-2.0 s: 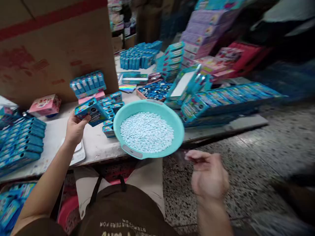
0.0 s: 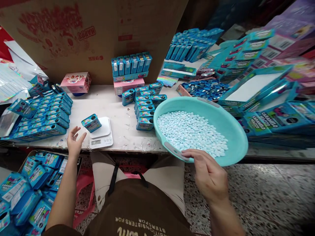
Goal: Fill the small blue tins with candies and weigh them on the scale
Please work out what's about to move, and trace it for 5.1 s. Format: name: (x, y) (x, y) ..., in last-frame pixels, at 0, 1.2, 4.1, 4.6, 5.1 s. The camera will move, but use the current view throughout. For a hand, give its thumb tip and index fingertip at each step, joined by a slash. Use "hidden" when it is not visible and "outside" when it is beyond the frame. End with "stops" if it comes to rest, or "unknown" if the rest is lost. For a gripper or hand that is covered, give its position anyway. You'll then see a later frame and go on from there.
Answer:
small blue candy tin: (92, 123) (159, 98) (95, 117) (76, 93) (81, 91)
left hand: (86, 133)/(77, 127) (155, 104)/(147, 94) (95, 120)/(92, 113) (77, 97)/(76, 90) (86, 95)/(82, 87)
right hand: (196, 156)/(182, 156) (261, 163)/(235, 161) unknown

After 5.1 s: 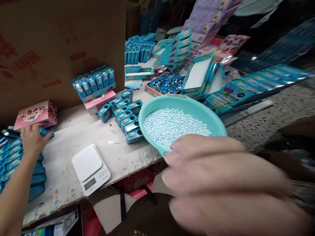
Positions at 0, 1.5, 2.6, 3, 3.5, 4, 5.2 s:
small blue candy tin: (45, 134) (31, 151) stops
small blue candy tin: (134, 136) (78, 168) stops
handful of pale blue candies: hidden hidden hidden hidden (168, 132) (178, 124) (184, 127)
left hand: (56, 132)/(47, 125) (83, 177)/(66, 169) (75, 195)/(66, 191) (68, 202)/(60, 198) (70, 197)/(63, 194) (68, 187)/(64, 184) (63, 192)/(71, 180)

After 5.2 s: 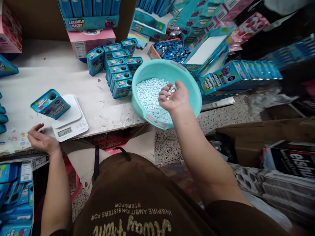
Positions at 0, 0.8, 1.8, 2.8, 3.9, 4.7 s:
handful of pale blue candies: (170, 92) (53, 83) (37, 85) hidden hidden hidden
left hand: (26, 134)/(39, 126) (29, 144)/(43, 134) (32, 144)/(44, 135) (32, 144)/(44, 135) (27, 143)/(42, 134) (25, 142)/(40, 132)
right hand: (174, 77)/(170, 84) (50, 69)/(45, 73) (20, 59)/(29, 82) (23, 68)/(27, 93) (145, 108)/(147, 105) (151, 101)/(150, 100)

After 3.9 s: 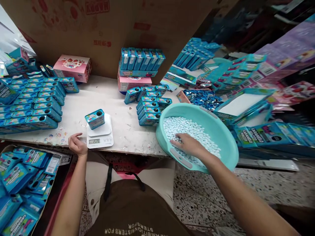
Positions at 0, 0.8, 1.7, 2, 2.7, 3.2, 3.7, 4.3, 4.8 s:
few pale blue candies: hidden (182, 138) (114, 100) (101, 105) (96, 110) hidden hidden hidden hidden
right hand: (171, 140)/(174, 138) (179, 136)/(178, 134) (116, 91)/(113, 93) (103, 93)/(97, 99) (95, 94)/(93, 109) (96, 96)/(91, 108) (87, 93)/(85, 103) (124, 104)/(118, 110) (136, 136)/(132, 138)

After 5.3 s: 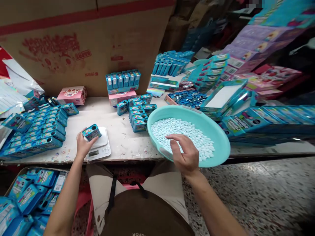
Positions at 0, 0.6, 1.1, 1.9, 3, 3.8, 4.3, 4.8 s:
small blue candy tin: (92, 133) (163, 110) (171, 111) (135, 110) (92, 134) (93, 134) (72, 115) (69, 109)
left hand: (96, 137)/(86, 130) (158, 112)/(165, 104) (165, 113)/(175, 106) (142, 115)/(133, 106) (76, 149)/(72, 148) (96, 139)/(87, 127) (72, 117)/(70, 112) (78, 110)/(72, 106)
right hand: (173, 142)/(166, 139) (234, 146)/(221, 142) (239, 147)/(224, 143) (231, 149)/(217, 146) (187, 147)/(184, 146) (177, 148)/(177, 149) unknown

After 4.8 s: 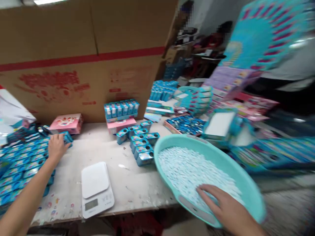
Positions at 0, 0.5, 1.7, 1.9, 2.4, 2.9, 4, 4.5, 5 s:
small blue candy tin: (145, 157) (142, 155) (90, 175) (91, 175) (91, 175) (91, 175) (182, 152) (183, 153) (146, 153)
left hand: (74, 142)/(68, 137) (149, 161)/(144, 154) (94, 183)/(82, 172) (82, 193)/(72, 184) (67, 215)/(61, 209) (93, 189)/(78, 180) (184, 156)/(186, 148) (185, 159)/(187, 150) (154, 163)/(140, 148)
right hand: (199, 192)/(198, 193) (207, 191)/(203, 193) (207, 199)/(204, 199) (208, 200)/(205, 199) (208, 200)/(206, 200) (207, 199)/(204, 199) (212, 190)/(208, 194) (212, 191)/(208, 193) (214, 196)/(207, 195)

